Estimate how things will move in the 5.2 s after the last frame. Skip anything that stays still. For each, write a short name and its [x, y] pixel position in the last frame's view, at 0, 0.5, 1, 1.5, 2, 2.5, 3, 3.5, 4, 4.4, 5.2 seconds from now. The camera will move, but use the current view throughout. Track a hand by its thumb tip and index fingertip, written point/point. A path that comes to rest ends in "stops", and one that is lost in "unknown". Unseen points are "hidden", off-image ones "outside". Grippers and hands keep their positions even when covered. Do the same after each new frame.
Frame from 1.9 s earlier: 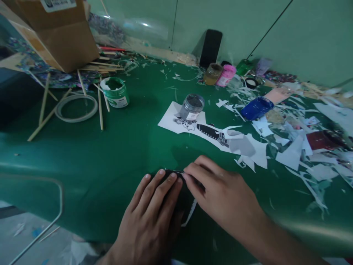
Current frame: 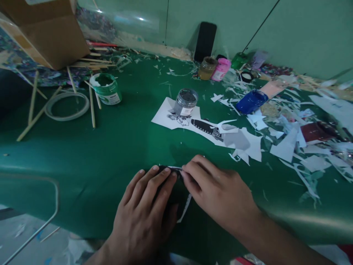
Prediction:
black paper knife-handle cutout: [171, 171] [171, 172] [173, 172] [174, 172] [174, 173] [173, 173] [169, 174] [168, 176] [167, 177] [168, 177] [179, 174]
green craft knife: hidden hidden hidden hidden hidden [224, 188] hidden hidden hidden hidden [234, 164]
long thin white paper strip: [188, 203] [188, 204] [199, 213] [194, 205] [189, 198] [186, 192] [183, 193] [183, 193] [182, 192] [183, 193] [219, 147]
left hand: [172, 198]/[177, 177] [172, 198]/[176, 176] [172, 197]/[177, 177] [173, 198]/[177, 176] [173, 197]/[180, 178] [175, 197]/[180, 177] [171, 197]/[174, 179] [168, 196]/[173, 180] [170, 196]/[173, 179] [169, 195]/[173, 179] [189, 190]/[187, 170]
right hand: [186, 172]/[188, 175] [192, 175]/[186, 176] [200, 177]/[192, 177] [207, 181]/[197, 181] [216, 183]/[203, 184] [213, 186]/[210, 181] [208, 190]/[197, 179] [201, 190]/[189, 175] [203, 191]/[189, 175] [200, 191]/[190, 177] [225, 160]/[223, 156]

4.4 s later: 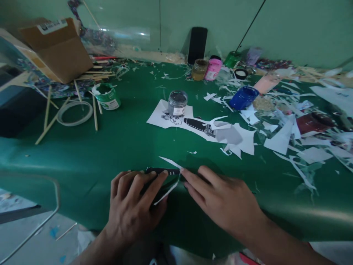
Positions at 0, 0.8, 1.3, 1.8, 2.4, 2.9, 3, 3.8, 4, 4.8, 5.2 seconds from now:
black paper knife-handle cutout: [161, 172] [171, 168] [174, 168] [175, 168] [176, 168] [162, 174] [161, 174] hidden hidden hidden hidden
green craft knife: hidden [220, 157] hidden hidden hidden [226, 167] [225, 168] hidden hidden hidden hidden
long thin white paper strip: [175, 185] [207, 142] [207, 142] [207, 142] [207, 142] [207, 142] [207, 142] hidden hidden hidden hidden
short white paper sliver: hidden [177, 161] [181, 163] [181, 162] [181, 162] [191, 162] [191, 162] hidden hidden hidden hidden
paper sheet with knife print: [197, 126] [197, 126] [197, 126] [197, 126] [197, 126] [197, 126] [197, 126] [182, 119] [176, 115] stops
left hand: [162, 188]/[165, 173] [179, 182]/[178, 165] [177, 178]/[183, 167] [176, 176]/[184, 166] [178, 177]/[183, 167] [168, 185]/[177, 174] [166, 185]/[175, 176] [147, 143]/[153, 143] [156, 133]/[160, 133] [164, 133]/[166, 125] [163, 134]/[167, 120]
right hand: [191, 184]/[182, 172] [212, 154]/[212, 151] [206, 173]/[199, 165] [201, 174]/[196, 166] [207, 180]/[196, 165] [216, 166]/[212, 156] [209, 168]/[205, 151] [179, 131]/[179, 125] [180, 123]/[179, 123] [182, 120]/[182, 120] [178, 124]/[180, 122]

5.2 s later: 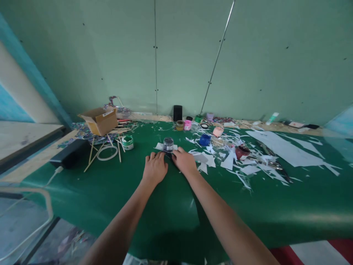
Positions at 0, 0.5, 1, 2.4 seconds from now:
left hand: [164, 162]/[166, 154] [156, 160]/[157, 152] [163, 160]/[159, 154] [162, 156]/[159, 151]
right hand: [172, 156]/[173, 155] [168, 162]/[170, 158] [174, 151]/[174, 146] [176, 151]/[180, 147]

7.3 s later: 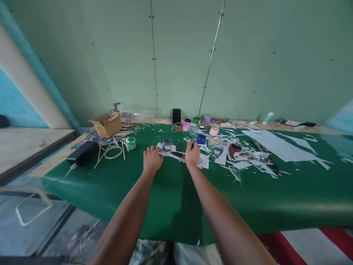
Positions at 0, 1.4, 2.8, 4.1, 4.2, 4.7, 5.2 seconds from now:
green craft knife: [193, 142] hidden hidden [215, 146] [214, 147] [213, 148] hidden
paper sheet with knife print: [178, 155] [189, 154] [179, 155] stops
wide white paper offcut: hidden hidden [203, 169] [207, 176] [206, 176] [207, 176] [188, 175]
left hand: [162, 154]/[159, 149] [191, 157]/[191, 150] [218, 190]/[220, 186] [192, 178]/[194, 175] [191, 177]/[194, 172] [203, 190]/[205, 179] [183, 182]/[186, 174]
right hand: [186, 143]/[188, 143] [199, 154]/[202, 152] [209, 146]/[210, 146] [208, 147]/[209, 147] [209, 147]/[209, 148] [207, 149]/[208, 148] [196, 157]/[198, 154]

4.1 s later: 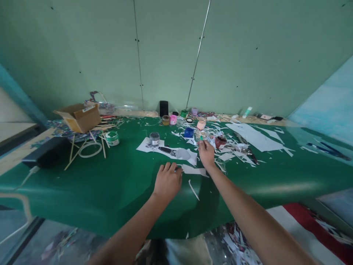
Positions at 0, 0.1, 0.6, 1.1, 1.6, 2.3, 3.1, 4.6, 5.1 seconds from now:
green craft knife: [202, 141] [201, 141] [200, 142] hidden hidden hidden hidden [258, 209] [181, 209]
wide white paper offcut: [194, 171] [194, 171] [195, 171] [175, 172] [167, 166] [169, 169] [177, 177] [245, 251] hidden
left hand: [179, 174]/[182, 171] [178, 173]/[182, 168] [191, 186]/[193, 174] [171, 179]/[173, 171] [168, 179]/[168, 172] [167, 179]/[168, 174] [166, 181]/[171, 173] [187, 219]/[193, 204] [173, 223]/[167, 200]
right hand: [195, 142]/[196, 141] [196, 142]/[196, 143] [194, 143]/[195, 143] [183, 152]/[185, 149] [170, 174]/[173, 168] [174, 174]/[179, 169] [187, 179]/[191, 174] [242, 211]/[241, 210] [177, 213]/[172, 211]

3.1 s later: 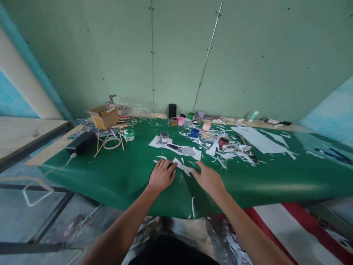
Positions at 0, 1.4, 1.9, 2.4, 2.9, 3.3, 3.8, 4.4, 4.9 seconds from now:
green craft knife: hidden [253, 198] [186, 192] [189, 192] [184, 189] [195, 196] [223, 210] hidden hidden
wide white paper offcut: [184, 167] [240, 231] hidden hidden hidden hidden hidden hidden hidden
left hand: [174, 170]/[178, 164] [191, 201]/[196, 189] [179, 203]/[174, 185] [181, 206]/[175, 189] [182, 214]/[185, 197] [181, 221]/[188, 203] [184, 224]/[194, 206] [187, 214]/[186, 191] [190, 215]/[185, 191]
right hand: [192, 169]/[195, 166] [239, 199]/[239, 200] [183, 194]/[178, 194] [183, 192]/[179, 192] [187, 194]/[182, 179] [199, 201]/[194, 185] [223, 211]/[216, 201] [235, 232]/[223, 222] [224, 228]/[215, 224]

